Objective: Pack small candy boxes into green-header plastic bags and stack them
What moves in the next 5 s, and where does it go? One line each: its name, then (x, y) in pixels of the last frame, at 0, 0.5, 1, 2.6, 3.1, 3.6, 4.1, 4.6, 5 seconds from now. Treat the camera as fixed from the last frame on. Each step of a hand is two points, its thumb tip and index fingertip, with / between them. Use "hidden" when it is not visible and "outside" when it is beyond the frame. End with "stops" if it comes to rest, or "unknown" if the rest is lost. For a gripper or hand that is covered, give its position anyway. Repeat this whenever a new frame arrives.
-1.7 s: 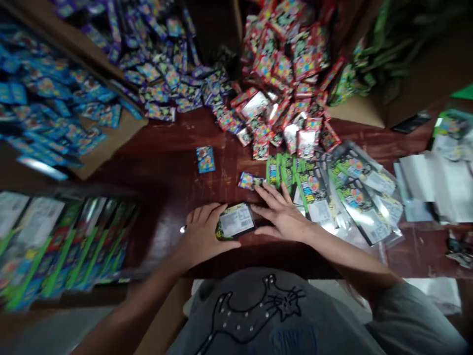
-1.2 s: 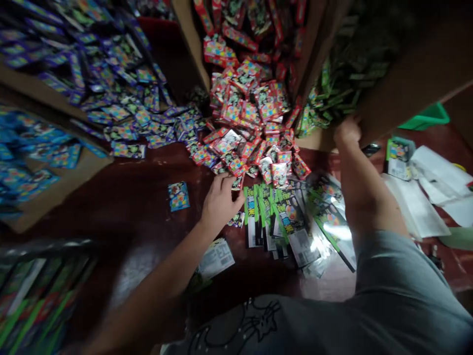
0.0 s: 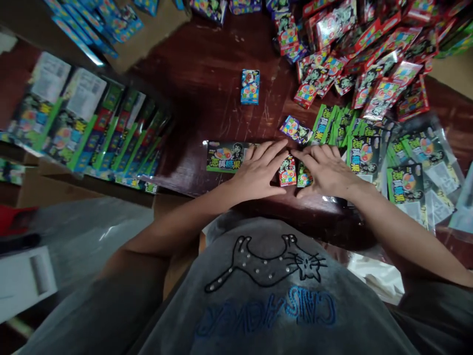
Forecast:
green-header plastic bag: (238, 159) (240, 170) (241, 173) (241, 173) outside (20, 88) stops
green-header plastic bag: hidden hidden hidden hidden hidden (290, 190) (262, 182) (251, 169) (247, 172)
red candy box: (287, 171) (282, 168) (278, 174) hidden hidden hidden hidden hidden hidden
green candy box: (304, 174) (295, 173) (290, 176) hidden hidden hidden hidden hidden hidden
left hand: (281, 188)/(289, 152) (247, 187)/(250, 153) (249, 190)/(254, 157) (264, 193)/(267, 162) (60, 76)/outside (238, 164)/(240, 132) (273, 177)/(267, 183) (256, 167)/(257, 162) (239, 159)/(215, 140)
right hand: (295, 196)/(293, 149) (279, 184)/(284, 152) (286, 196)/(283, 156) (279, 182)/(277, 172) unknown

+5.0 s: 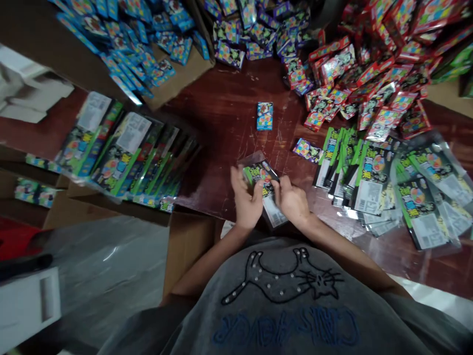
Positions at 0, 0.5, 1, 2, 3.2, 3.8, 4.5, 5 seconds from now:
green-header plastic bag: (265, 191) (272, 186) (272, 186) (262, 194) (253, 185) (256, 178) (260, 173) (244, 173)
blue candy box: (265, 115) (265, 116) (284, 150) (288, 158) hidden hidden hidden hidden
purple candy box: (307, 150) (304, 148) (306, 149) (301, 157) (299, 181) (298, 171) hidden hidden
red candy box: hidden hidden hidden (316, 120) (316, 120) (316, 120) (316, 120) (325, 143)
green candy box: hidden hidden hidden hidden hidden hidden outside (419, 125)
left hand: (258, 179)/(236, 163) (266, 135)/(268, 96) (279, 164)/(291, 136) (266, 207)/(282, 187) (269, 204)/(272, 168) (273, 199)/(272, 161) (293, 164)/(302, 139) (315, 155)/(341, 122)
right hand: (272, 184)/(276, 187) (306, 162)/(305, 132) (302, 168)/(303, 130) (294, 173)/(287, 147) (300, 195)/(292, 175) (299, 190)/(300, 166) (366, 136)/(365, 119) unknown

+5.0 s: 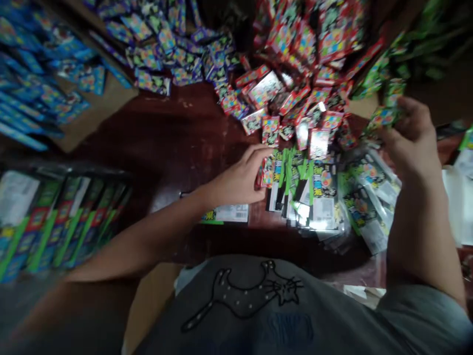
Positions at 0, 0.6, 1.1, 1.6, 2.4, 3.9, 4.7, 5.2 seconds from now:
green-header plastic bag: (216, 210) (216, 210) (216, 210) (191, 222) (183, 229) (197, 226) (200, 222) (96, 220)
red candy box: (267, 172) (244, 203) (250, 201) (246, 200) (252, 200) hidden hidden hidden
green candy box: (337, 156) (264, 201) (265, 200) (259, 210) (255, 197) (232, 224) hidden hidden
left hand: (259, 184)/(275, 152) (240, 217)/(242, 190) (253, 213)/(253, 187) (206, 236)/(216, 205) (254, 215)/(244, 174) (222, 242)/(219, 203) (230, 237)/(218, 201) unknown

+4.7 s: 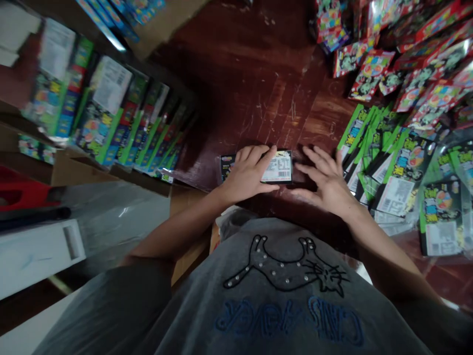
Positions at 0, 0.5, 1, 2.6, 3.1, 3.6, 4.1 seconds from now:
green-header plastic bag: (256, 167) (177, 129) (33, 62) stops
green-header plastic bag: hidden hidden (299, 171) (284, 193) (282, 164) (286, 161) (286, 161)

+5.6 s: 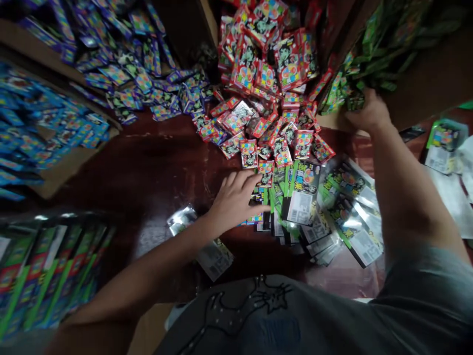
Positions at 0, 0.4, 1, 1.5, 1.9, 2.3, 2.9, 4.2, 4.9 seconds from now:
green-header plastic bag: (201, 244) (201, 244) (201, 244) (201, 244) (193, 262) (166, 296) (165, 286) (177, 279) (182, 276)
blue candy box: (252, 218) (252, 218) (252, 218) (252, 218) (252, 218) (210, 218) (201, 265) hidden hidden
purple candy box: hidden (255, 212) (255, 212) (248, 217) (241, 222) (224, 220) (213, 261) hidden hidden
red candy box: (265, 175) (266, 184) (268, 198) (270, 209) hidden hidden hidden (220, 256) (221, 252)
green candy box: (356, 102) (332, 136) (283, 207) (287, 213) (268, 221) (249, 228) stops
left hand: (269, 207)/(269, 174) (295, 166)/(299, 145) (281, 182)/(282, 154) (270, 228)/(280, 187) (195, 287)/(210, 257) (187, 299)/(176, 267) (185, 293)/(176, 257) (198, 288)/(189, 251) (202, 285)/(190, 249)

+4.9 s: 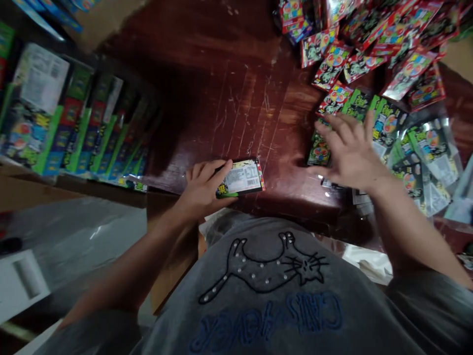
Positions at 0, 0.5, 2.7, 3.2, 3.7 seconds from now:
green-header plastic bag: (227, 178) (231, 175) outside outside outside
green-header plastic bag: hidden hidden hidden (372, 161) (291, 168)
green candy box: (320, 146) (277, 171) hidden hidden hidden
left hand: (237, 197)/(232, 161) (243, 194)/(238, 157) outside (311, 135)/(314, 107) (305, 160)/(301, 162)
right hand: (300, 174)/(304, 131) (279, 186)/(268, 160) unknown

